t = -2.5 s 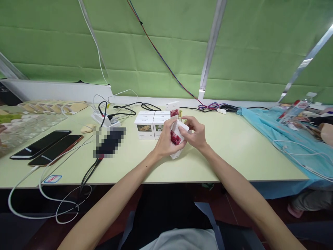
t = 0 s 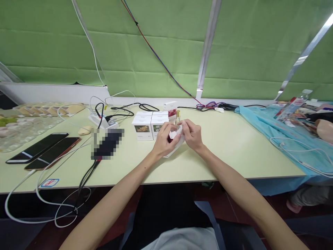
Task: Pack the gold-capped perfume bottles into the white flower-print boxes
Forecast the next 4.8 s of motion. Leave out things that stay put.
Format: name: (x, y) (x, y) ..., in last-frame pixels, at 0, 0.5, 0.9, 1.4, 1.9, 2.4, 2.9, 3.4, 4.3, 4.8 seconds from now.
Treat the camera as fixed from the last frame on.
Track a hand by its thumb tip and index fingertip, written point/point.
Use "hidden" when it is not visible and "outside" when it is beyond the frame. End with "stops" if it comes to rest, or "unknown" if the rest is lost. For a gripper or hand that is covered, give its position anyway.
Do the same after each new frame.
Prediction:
left hand: (179, 134)/(178, 132) (180, 134)/(177, 132) (181, 136)/(178, 132) (182, 137)/(179, 132) (185, 142)/(183, 129) (185, 143)/(181, 129) (181, 141)/(177, 130) stops
right hand: (183, 122)/(178, 128) (182, 125)/(177, 129) (182, 124)/(178, 129) (183, 123)/(178, 129) (185, 122)/(178, 130) (185, 121)/(178, 130) (188, 118)/(180, 127) (190, 116)/(182, 125) (193, 115)/(184, 124) (189, 115)/(188, 118)

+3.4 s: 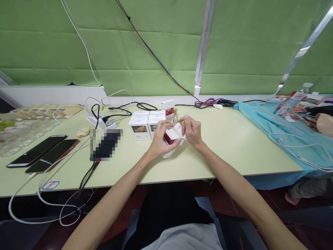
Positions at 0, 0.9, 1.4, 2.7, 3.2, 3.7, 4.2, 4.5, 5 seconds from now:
right hand: (186, 116)/(179, 125) (189, 114)/(181, 123) (186, 114)/(186, 117) (180, 129)/(179, 122) (181, 128)/(180, 117) (184, 121)/(186, 112) (185, 117)/(190, 112) (182, 118)/(187, 114) (180, 121)/(184, 116)

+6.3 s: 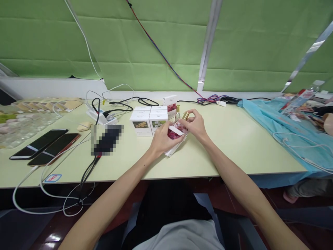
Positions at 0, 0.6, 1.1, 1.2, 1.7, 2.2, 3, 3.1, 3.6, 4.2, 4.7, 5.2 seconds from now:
right hand: (179, 120)/(186, 115) (179, 119)/(187, 118) (178, 120)/(185, 119) (179, 120)/(184, 119) (179, 121)/(182, 122) (179, 119)/(182, 121) (181, 117)/(181, 120) (181, 117)/(181, 120) (182, 119)/(181, 122) (179, 121)/(179, 123) stops

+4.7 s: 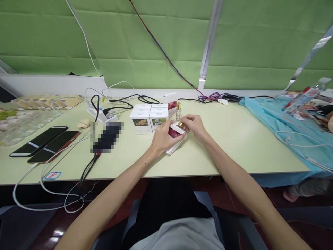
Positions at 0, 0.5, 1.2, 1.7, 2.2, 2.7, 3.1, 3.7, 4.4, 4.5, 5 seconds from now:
right hand: (180, 120)/(180, 122) (180, 122)/(180, 123) (179, 123)/(179, 124) (177, 124)/(178, 125) (177, 124)/(177, 125) (179, 125)/(176, 124) (178, 126)/(176, 124) (178, 127)/(176, 124) (177, 127)/(175, 124) stops

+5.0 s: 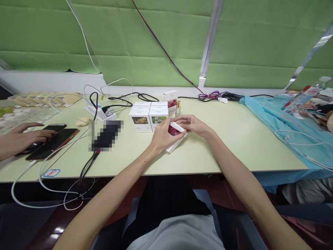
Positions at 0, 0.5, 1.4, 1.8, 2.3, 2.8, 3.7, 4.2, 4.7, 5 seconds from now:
white box with red flower print: (176, 135) (176, 135) (176, 133) (179, 131) (182, 130) stops
right hand: (176, 126)/(173, 122) (176, 128)/(172, 122) (178, 119)/(179, 121) (180, 113)/(180, 114) (188, 103)/(184, 110) (190, 102)/(187, 109) (186, 109)/(185, 111) (185, 111)/(185, 111) (186, 116)/(184, 113) (185, 116)/(183, 113)

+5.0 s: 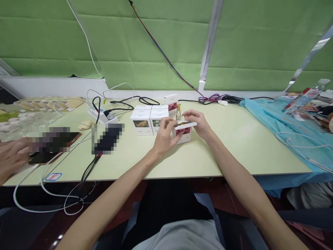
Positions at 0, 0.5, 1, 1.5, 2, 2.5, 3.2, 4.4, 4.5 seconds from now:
right hand: (185, 119)/(184, 116) (183, 120)/(182, 117) (182, 119)/(182, 117) (181, 119)/(182, 117) (181, 119)/(182, 117) (188, 109)/(186, 113) (189, 112)/(188, 109) (184, 112)/(184, 116) (183, 113)/(184, 116)

